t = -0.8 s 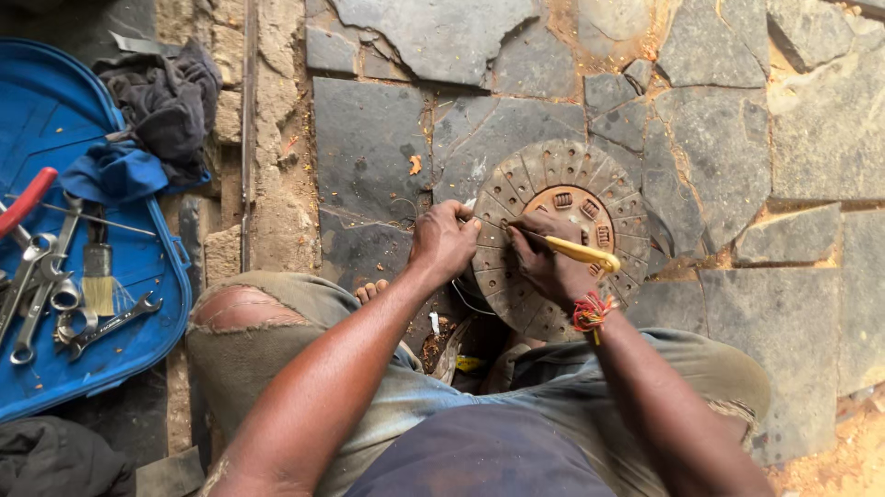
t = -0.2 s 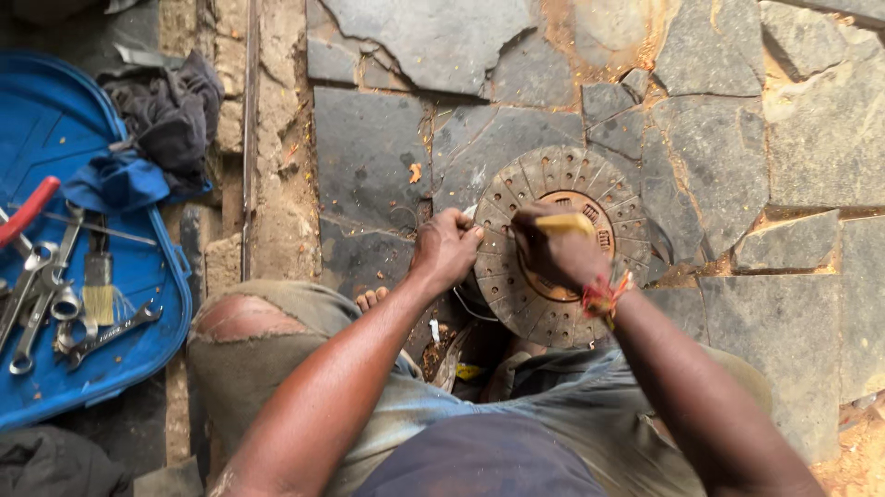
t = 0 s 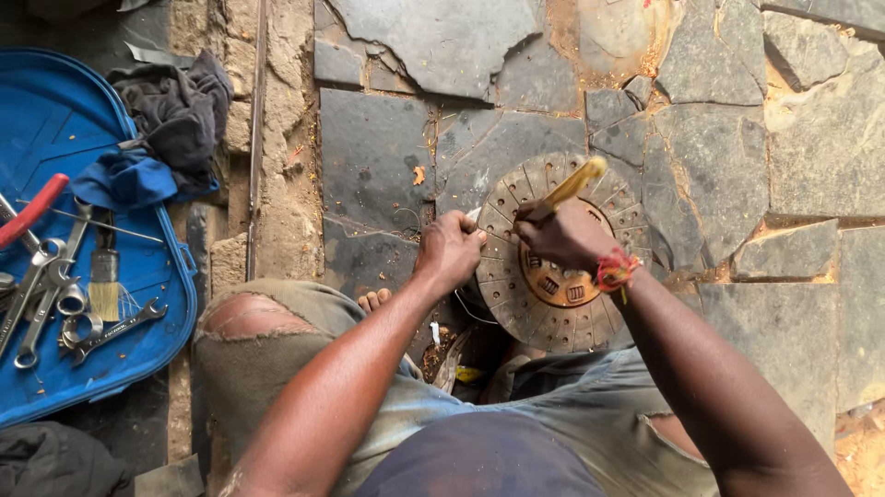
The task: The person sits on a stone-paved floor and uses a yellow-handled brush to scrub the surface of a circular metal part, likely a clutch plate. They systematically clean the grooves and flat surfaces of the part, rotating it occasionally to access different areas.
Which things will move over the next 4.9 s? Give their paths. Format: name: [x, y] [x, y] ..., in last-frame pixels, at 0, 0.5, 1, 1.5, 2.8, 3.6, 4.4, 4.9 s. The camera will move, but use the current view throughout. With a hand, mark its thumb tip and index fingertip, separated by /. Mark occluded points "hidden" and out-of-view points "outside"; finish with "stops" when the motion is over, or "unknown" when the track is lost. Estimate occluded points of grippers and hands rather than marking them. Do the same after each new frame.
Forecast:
yellow-handled scraping tool: [567, 189] [542, 198] [566, 188] [571, 235] [533, 266] [605, 252] [448, 230] [466, 260]
round clutch plate: [564, 251] [560, 245] [563, 249] [558, 240] [558, 250] [559, 246] [558, 250] [543, 252]
left hand: [482, 231]/[472, 227] [479, 231]/[468, 228] [482, 234]/[471, 230] [478, 233]/[466, 229] [479, 233]/[467, 228] [475, 226]/[463, 221] [486, 231]/[484, 228] [487, 238]/[497, 228]
right hand: [518, 224]/[520, 224] [525, 222]/[520, 222] [520, 227]/[518, 222] [512, 224]/[516, 220] [516, 246]/[512, 229] [530, 223]/[521, 232] [531, 241]/[546, 215] [497, 250]/[546, 202]

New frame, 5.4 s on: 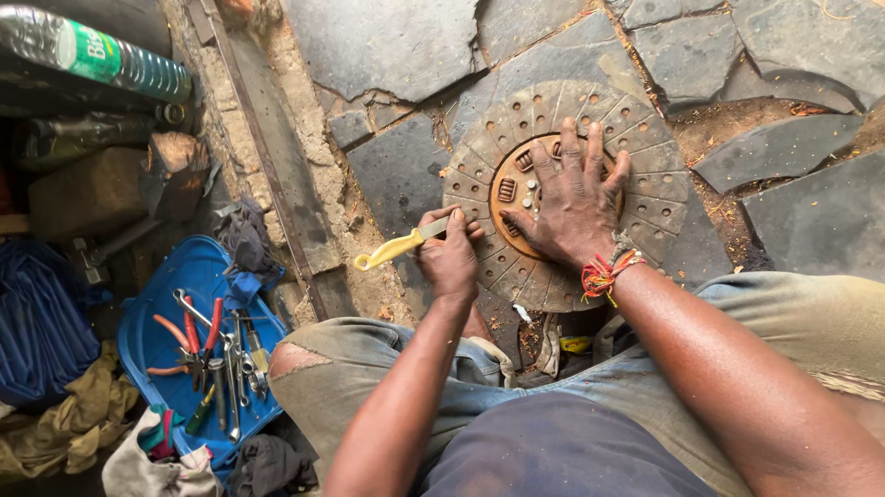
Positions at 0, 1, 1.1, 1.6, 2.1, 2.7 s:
yellow-handled scraping tool: [408, 242] [413, 243] [414, 235] [417, 264] [428, 257] [464, 265]
left hand: [456, 208]/[455, 206] [461, 210]/[461, 209] [463, 209]/[461, 208] [463, 226]/[461, 221] [462, 229]/[456, 208] [468, 235]/[461, 238]

